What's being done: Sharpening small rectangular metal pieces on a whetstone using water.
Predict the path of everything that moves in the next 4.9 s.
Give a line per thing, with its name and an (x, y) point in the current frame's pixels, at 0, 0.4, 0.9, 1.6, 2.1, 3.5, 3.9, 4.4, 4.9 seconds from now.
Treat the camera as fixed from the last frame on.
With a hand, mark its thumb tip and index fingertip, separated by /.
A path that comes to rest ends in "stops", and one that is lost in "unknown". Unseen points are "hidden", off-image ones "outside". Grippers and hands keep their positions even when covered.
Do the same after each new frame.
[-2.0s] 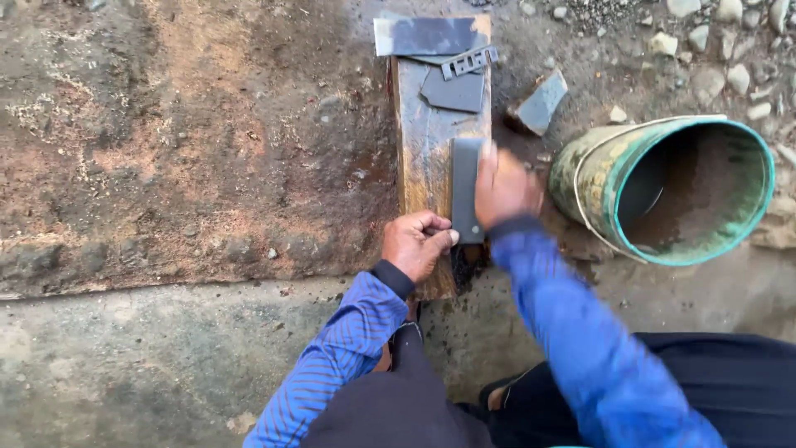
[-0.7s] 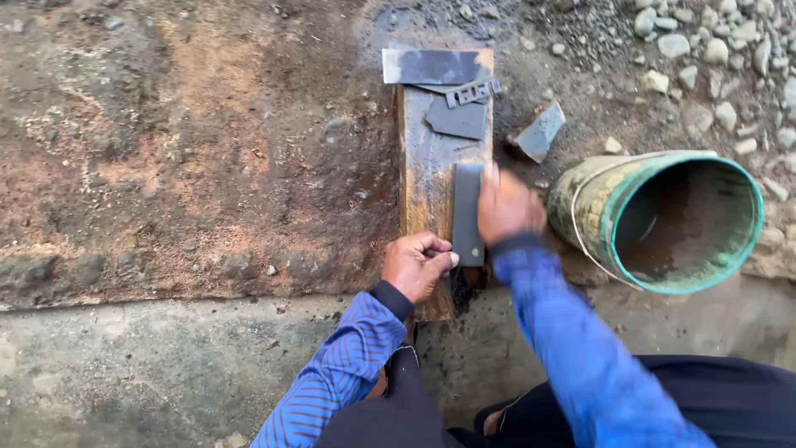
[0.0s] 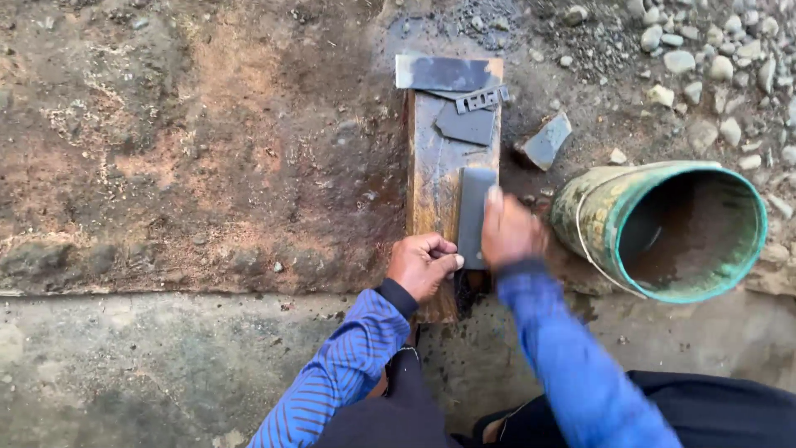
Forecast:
gray rectangular whetstone: (475, 218) (476, 218) (477, 215) (479, 217) (475, 215) (454, 175) stops
green oval stone: hidden hidden hidden (525, 259) (525, 259) hidden (550, 244) (564, 279) (521, 261)
slotted metal clipper blade: hidden (570, 247) (508, 241) (567, 210) (628, 179) hidden hidden hidden hidden
left hand: (458, 261)/(455, 256) (460, 263)/(454, 260) (459, 262)/(455, 258) (459, 260)/(454, 254) (506, 263)/(464, 205) (561, 225)/(563, 203) (547, 314)/(550, 230) (554, 324)/(566, 252) (531, 240)/(526, 193)
right hand: (493, 197)/(497, 215) (567, 218)/(563, 250) (535, 206)/(514, 243) (491, 222)/(492, 240) (659, 128)/(645, 176) (585, 208)/(580, 201) (568, 202)/(564, 195) (565, 201)/(561, 198) (577, 202)/(571, 200)

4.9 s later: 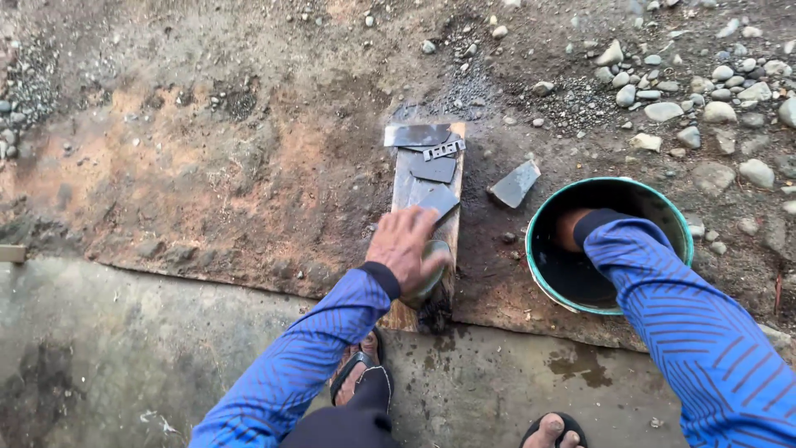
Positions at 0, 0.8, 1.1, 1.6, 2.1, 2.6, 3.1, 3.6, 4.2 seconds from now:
green oval stone: (432, 270) (405, 275) (385, 276) (423, 276) (430, 280) (422, 277) (424, 271) (423, 268) (421, 280)
slotted metal clipper blade: hidden (584, 297) (384, 258) (359, 267) (381, 275) (351, 287) (377, 269) (362, 264) (380, 248)
left hand: (447, 255)/(433, 212) (382, 306)/(378, 264) (363, 316)/(359, 278) (385, 307)/(408, 328) (397, 301)/(425, 330) (395, 300)/(412, 312) (393, 301)/(415, 316) (389, 293)/(418, 313) (394, 294)/(416, 317)
right hand: (578, 262)/(577, 262) (561, 278)/(575, 291) (376, 256)/(391, 262) (352, 286)/(365, 262) (369, 285)/(395, 272) (338, 294)/(365, 282) (367, 270)/(394, 270) (350, 267)/(375, 270) (371, 249)/(397, 251)

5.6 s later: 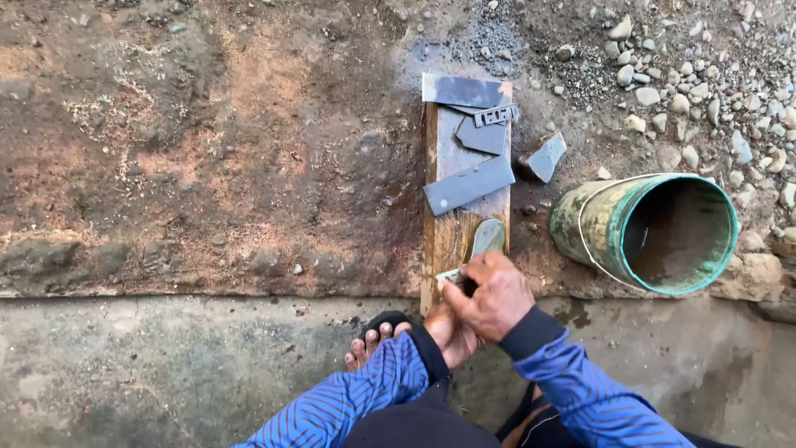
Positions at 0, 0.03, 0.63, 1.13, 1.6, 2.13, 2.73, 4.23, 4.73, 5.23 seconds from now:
green oval stone: (486, 249) (486, 250) (486, 251) (486, 262) (488, 254) (488, 254) (488, 248) (491, 240) (483, 271) (483, 261)
slotted metal clipper blade: (451, 277) (451, 278) (476, 270) (512, 234) (483, 272) (482, 268) (485, 268) (458, 275) (480, 245) (472, 252)
right hand: (451, 280)/(472, 269) (446, 289)/(467, 275) (468, 281)/(492, 266) (497, 234)/(519, 240) (480, 263)/(503, 259) (472, 275)/(497, 263) (474, 275)/(499, 263) (450, 283)/(474, 273) (472, 244)/(492, 246) (465, 252)/(488, 250)

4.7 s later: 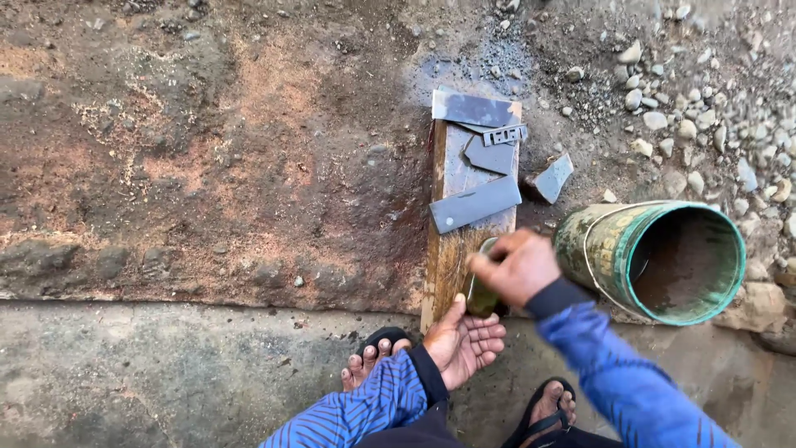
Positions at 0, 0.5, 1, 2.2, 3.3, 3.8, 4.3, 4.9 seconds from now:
green oval stone: (481, 284) (481, 274) (488, 254) (483, 267) stops
slotted metal clipper blade: (480, 259) (472, 265) (453, 285) (467, 271) hidden (498, 277) (493, 259) (480, 286)
left hand: (456, 296)/(493, 321) (455, 293)/(493, 316) (455, 291)/(494, 309) (453, 293)/(488, 310) (455, 292)/(494, 320) (462, 279)/(449, 259) (468, 287)/(457, 260) (464, 285)/(456, 259)
right hand: (472, 258)/(492, 260) (465, 265)/(488, 264) (447, 292)/(467, 287) (459, 274)/(482, 274) (496, 244)/(516, 250) (514, 263)/(498, 289) (504, 237)/(502, 264) (494, 268)/(494, 297)

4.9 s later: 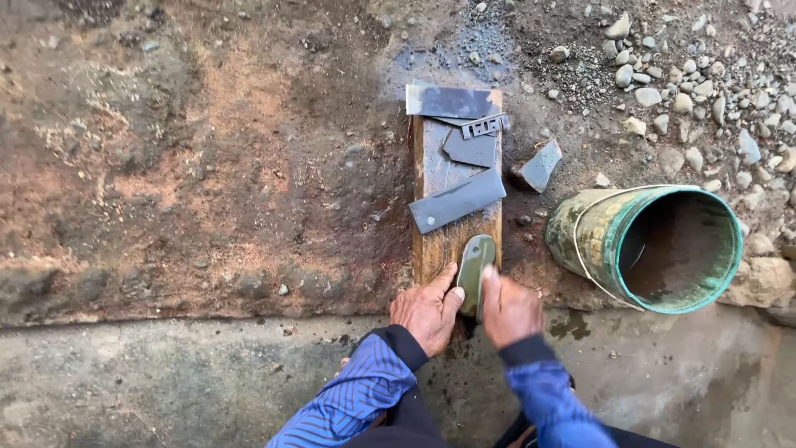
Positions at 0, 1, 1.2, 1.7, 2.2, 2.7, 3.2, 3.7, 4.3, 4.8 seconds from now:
green oval stone: (474, 274) (471, 277) (472, 276) (470, 271) (469, 285) (469, 285) (469, 285) (469, 285) (477, 270) (407, 271)
slotted metal clipper blade: (480, 286) (490, 257) (480, 298) (488, 252) (487, 252) (486, 251) hidden hidden (438, 140) (438, 140)
dark flat metal blade: (453, 102) (453, 102) (453, 102) (453, 102) (453, 102) (453, 102) (453, 102) (453, 102) (448, 98) (442, 79)
left hand: (459, 290)/(452, 261) (457, 294)/(450, 264) (456, 290)/(448, 261) (455, 293)/(447, 262) (450, 295)/(438, 261) (408, 321)/(392, 289) (387, 311)/(375, 282) (411, 280)/(396, 246) (507, 301)/(453, 252) (425, 286)/(376, 249)
right hand: (494, 267)/(496, 296) (500, 231)/(501, 259) (488, 275)/(488, 295) (497, 235)/(499, 262) (510, 195)/(526, 222) (509, 266)/(510, 258) (492, 185)/(501, 183) (460, 145)/(466, 138) (424, 102)/(436, 84) (423, 84)/(430, 69)

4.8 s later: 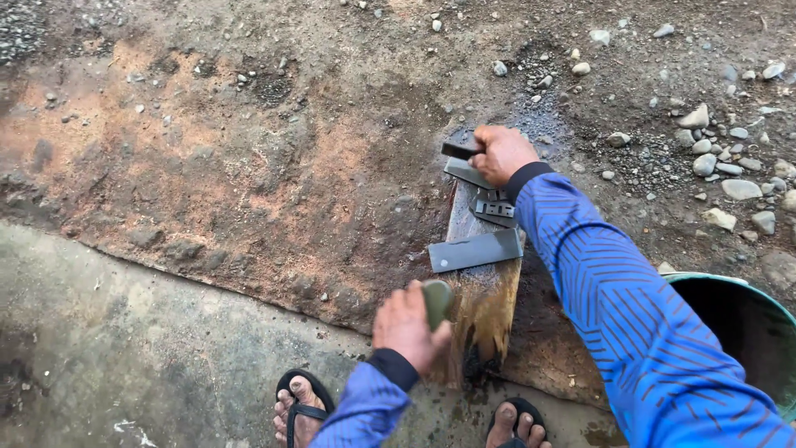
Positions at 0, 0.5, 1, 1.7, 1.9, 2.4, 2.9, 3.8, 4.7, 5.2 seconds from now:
gray rectangular whetstone: (475, 250) (475, 250) (468, 251) (473, 287) (481, 287) (483, 283) (492, 273) (492, 273) (514, 302) (514, 312)
green oval stone: (434, 309) (383, 268) (384, 282) stops
dark flat metal blade: (468, 152) (552, 137) (713, 338) (644, 324) (630, 321) (498, 300) (458, 277) (512, 313) (606, 344) (627, 393)
left hand: (445, 325)/(410, 281) (393, 285)/(367, 254) (457, 279)/(441, 228) (483, 318)/(443, 288) (487, 318)/(451, 289) (474, 312)/(430, 275) (466, 276)/(471, 266) (497, 303)/(501, 292) (524, 350)/(505, 323) (532, 361)/(496, 331)
right hand: (476, 162)/(483, 151) (555, 136)/(554, 118) (694, 359)/(715, 345) (630, 342)/(627, 334) (635, 342)/(659, 323) (513, 322)/(548, 309) (507, 268)/(481, 262) (550, 308)/(512, 287) (620, 322)/(569, 314) (651, 367)/(592, 351)

